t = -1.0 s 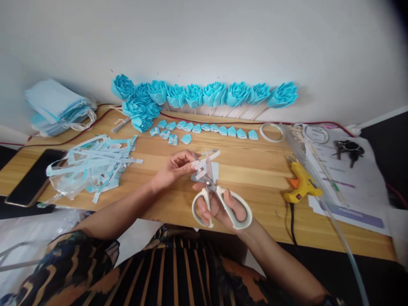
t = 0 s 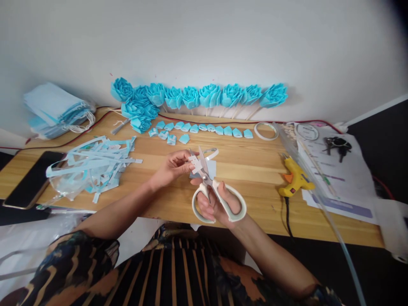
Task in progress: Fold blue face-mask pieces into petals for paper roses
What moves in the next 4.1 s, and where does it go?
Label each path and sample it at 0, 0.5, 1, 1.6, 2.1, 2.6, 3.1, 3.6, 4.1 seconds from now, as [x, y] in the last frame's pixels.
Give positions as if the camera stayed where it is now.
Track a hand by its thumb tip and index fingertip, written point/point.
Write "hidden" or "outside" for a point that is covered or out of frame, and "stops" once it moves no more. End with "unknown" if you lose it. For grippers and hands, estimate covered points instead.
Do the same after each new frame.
white-handled scissors: [213, 189] [212, 189] [214, 190] [299, 224] [308, 240] [258, 206] [251, 195] [232, 201] [232, 201]
thin roll of double-sided tape: [208, 154] [208, 154] [207, 154] [216, 157] [253, 155] stops
blue face-mask piece: [207, 170] [207, 170] [207, 170] [207, 170] [207, 170] [207, 170] [207, 170] [205, 168] [207, 162]
left hand: [197, 165]/[192, 167] [196, 165]/[191, 167] [194, 166]/[191, 166] [214, 162]/[215, 162] [234, 155]/[241, 144] [203, 162]/[205, 158] [201, 160]/[203, 162] [201, 161]/[199, 163] [202, 156]/[201, 155]
right hand: [220, 181]/[195, 185] [220, 179]/[194, 186] [220, 181]/[195, 186] [298, 225]/[272, 212] [327, 251]/[287, 216] [267, 193]/[244, 198] [258, 185]/[245, 196] [253, 183]/[246, 179] [209, 160]/[207, 145]

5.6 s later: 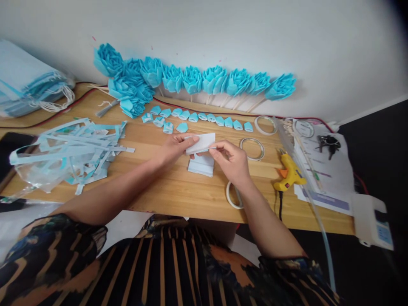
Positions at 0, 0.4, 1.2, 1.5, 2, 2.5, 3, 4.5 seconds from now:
left hand: [201, 138]/[205, 143] [206, 150]/[206, 129] [206, 147]/[202, 156] [198, 135]/[196, 145] [203, 141]/[197, 153] [202, 140]/[198, 153] [205, 147]/[199, 158] [203, 143]/[201, 151]
right hand: [210, 149]/[209, 151] [212, 148]/[211, 149] [208, 153]/[209, 135] [219, 152]/[219, 126] [211, 153]/[204, 157] [223, 144]/[216, 133] [213, 149]/[212, 136] [213, 153]/[199, 149]

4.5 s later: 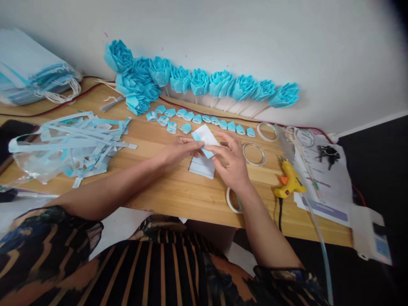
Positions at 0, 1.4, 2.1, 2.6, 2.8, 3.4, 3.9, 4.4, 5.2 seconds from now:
blue face-mask piece: [205, 140] [209, 143] [214, 148] [213, 149] [211, 143] [210, 141] [211, 143] [211, 144] [214, 149]
left hand: [207, 143]/[204, 152] [210, 149]/[203, 154] [210, 152]/[205, 159] [209, 152]/[204, 160] [208, 146]/[203, 153] [209, 141]/[202, 153] [209, 146]/[204, 154] stops
right hand: [216, 154]/[203, 149] [211, 153]/[212, 136] [216, 148]/[215, 136] [222, 145]/[223, 133] [221, 147]/[222, 145] [211, 153]/[212, 156] [213, 151]/[214, 150] [212, 152]/[218, 131] [208, 154]/[213, 134]

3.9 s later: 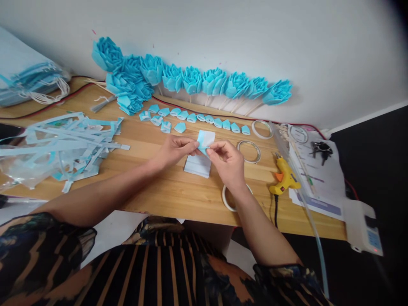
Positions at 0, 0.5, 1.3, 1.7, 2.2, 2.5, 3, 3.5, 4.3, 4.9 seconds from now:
blue face-mask piece: [205, 142] [206, 142] [208, 147] [208, 153] [201, 156] [200, 156] [199, 156] [201, 153] [209, 147] [206, 148]
left hand: [203, 145]/[199, 153] [201, 145]/[197, 151] [203, 147]/[197, 155] [204, 154]/[202, 158] [202, 149]/[199, 154] [203, 149]/[199, 154] [202, 145]/[196, 151] [201, 145]/[197, 152] [204, 150]/[199, 157] [202, 150]/[196, 158]
right hand: [207, 150]/[208, 149] [206, 151]/[212, 130] [202, 153]/[207, 133] [205, 151]/[206, 151] [211, 155]/[204, 153] [211, 155]/[202, 153] [210, 154]/[201, 150] [204, 153]/[204, 158] [209, 147]/[213, 155] [215, 143]/[212, 147]

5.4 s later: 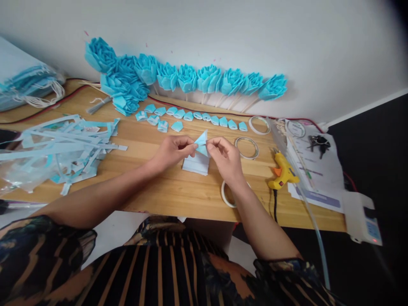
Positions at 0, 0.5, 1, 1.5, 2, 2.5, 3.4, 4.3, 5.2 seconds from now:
left hand: [198, 146]/[193, 155] [199, 148]/[194, 157] [199, 144]/[194, 155] [199, 143]/[193, 153] [201, 148]/[196, 153] [202, 153]/[195, 157] [202, 152]/[194, 156] [199, 145]/[190, 149] [202, 149]/[191, 152]
right hand: [207, 145]/[206, 147] [205, 147]/[206, 150] [205, 147]/[209, 148] [207, 145]/[211, 138] [204, 147]/[208, 139] [202, 148]/[205, 133] [204, 148]/[203, 132] [205, 150]/[201, 142] [201, 149]/[205, 151]

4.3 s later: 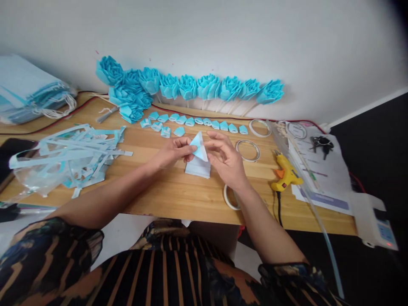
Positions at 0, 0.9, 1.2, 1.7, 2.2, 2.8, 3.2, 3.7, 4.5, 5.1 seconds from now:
blue face-mask piece: [200, 147] [199, 146] [200, 146] [197, 143] [197, 145] [200, 147] [200, 148] [199, 150] [199, 160] [199, 158]
left hand: [200, 149]/[192, 153] [204, 153]/[193, 156] [203, 153]/[193, 156] [199, 145]/[190, 151] [202, 149]/[191, 153] [203, 153]/[194, 156] [204, 153]/[194, 158] [203, 155]/[192, 158] [205, 164]/[195, 164] [204, 160]/[195, 161]
right hand: [207, 154]/[202, 146] [202, 153]/[206, 154] [202, 153]/[205, 149] [206, 156]/[199, 149] [203, 154]/[200, 155] [203, 153]/[204, 141] [202, 154]/[201, 144] [202, 153]/[200, 150] [203, 154]/[202, 154] [210, 153]/[197, 153]

